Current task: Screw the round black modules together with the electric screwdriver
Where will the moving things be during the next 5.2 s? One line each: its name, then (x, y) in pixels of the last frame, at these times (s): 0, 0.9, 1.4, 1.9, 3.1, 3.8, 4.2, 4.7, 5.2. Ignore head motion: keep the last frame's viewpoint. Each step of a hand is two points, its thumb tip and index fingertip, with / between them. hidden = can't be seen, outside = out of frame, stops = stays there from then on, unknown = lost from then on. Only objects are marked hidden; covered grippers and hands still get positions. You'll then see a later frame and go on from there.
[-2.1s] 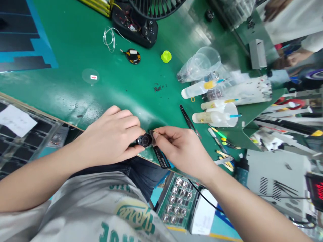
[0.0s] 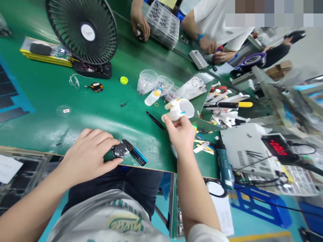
squeeze bottle with blue needle tip: (172, 116) (143, 171) (144, 170) (168, 111) (165, 113) stops
right hand: (166, 117)/(175, 125) (137, 170)/(143, 164) (141, 172)/(146, 165) (162, 117)/(170, 109) (129, 142)/(129, 145) (125, 142)/(128, 149) (126, 142)/(129, 149) stops

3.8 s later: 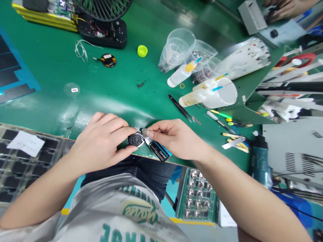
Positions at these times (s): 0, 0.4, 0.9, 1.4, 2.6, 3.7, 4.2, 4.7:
black and blue pry tool with metal blade: (157, 147) (156, 149) (153, 152) (153, 148) (155, 146) (156, 148) (153, 152) (155, 146)

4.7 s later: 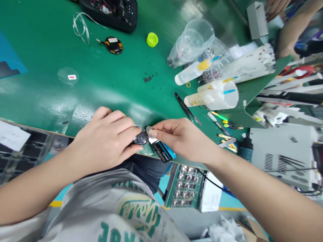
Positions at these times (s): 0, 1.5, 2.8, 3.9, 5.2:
black and blue pry tool with metal blade: (161, 147) (161, 149) (160, 149) (157, 150) (159, 137)
squeeze bottle with blue needle tip: (202, 98) (202, 98) (202, 98) (202, 98) (178, 167)
right hand: (148, 131)/(148, 140) (150, 130)/(151, 139) (150, 130)/(153, 141) (148, 130)/(150, 142) (169, 167)/(176, 158)

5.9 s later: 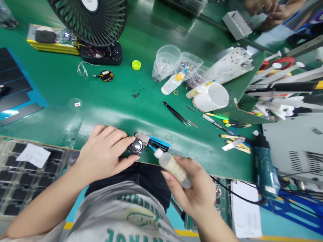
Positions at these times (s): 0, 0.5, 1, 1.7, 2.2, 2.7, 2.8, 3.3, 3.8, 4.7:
black and blue pry tool with metal blade: (154, 143) (154, 143) (155, 147) (155, 153) (154, 156) (153, 153) (152, 154) (144, 145) (142, 148) (140, 148)
squeeze bottle with blue needle tip: (174, 168) (189, 99) (188, 102) stops
left hand: (135, 154)/(133, 140) (135, 152)/(134, 139) (136, 151)/(135, 140) (136, 150)/(134, 141) (136, 149)/(134, 141) (136, 150)/(133, 140) (136, 151)/(133, 141) (133, 150)/(133, 146) (132, 152)/(132, 151) (128, 153)/(134, 149)
right hand: (167, 168)/(174, 156) (179, 104)/(190, 97) (147, 135)/(144, 136) (144, 138)/(148, 146) (145, 139)/(149, 147) (141, 139)/(148, 146) (143, 140)/(147, 148) (145, 149)/(142, 151) (144, 151)/(141, 153) (142, 152)/(138, 155)

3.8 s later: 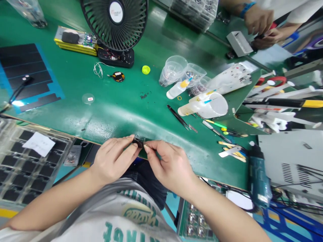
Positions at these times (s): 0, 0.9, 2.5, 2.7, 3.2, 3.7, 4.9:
round black watch module: (138, 143) (137, 143) (190, 149) (181, 116) (170, 117) (170, 119) (171, 120)
black and blue pry tool with metal blade: (145, 145) (143, 145) (216, 129) stops
right hand: (148, 147)/(145, 149) (146, 147)/(142, 150) (182, 123)/(179, 108) (187, 125)/(191, 99) (167, 121)/(169, 106) (170, 123)/(164, 110) (173, 124)/(166, 110)

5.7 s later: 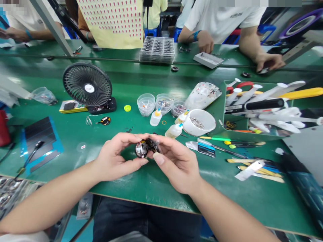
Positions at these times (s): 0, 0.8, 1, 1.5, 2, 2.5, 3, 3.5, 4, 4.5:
left hand: (144, 161)/(142, 141) (143, 164)/(143, 142) (143, 161)/(144, 139) (141, 161)/(146, 137) (142, 160)/(147, 136) (144, 162)/(150, 138) (145, 163)/(153, 141) (146, 163)/(155, 142) (145, 162)/(153, 141) (145, 160)/(151, 140)
right hand: (154, 156)/(149, 137) (161, 148)/(153, 137) (160, 146)/(151, 136) (158, 144)/(152, 140) (161, 139)/(154, 139) (149, 150)/(148, 144) (148, 148)/(146, 143) (150, 148)/(146, 146) (154, 153)/(153, 150) (152, 152)/(152, 146)

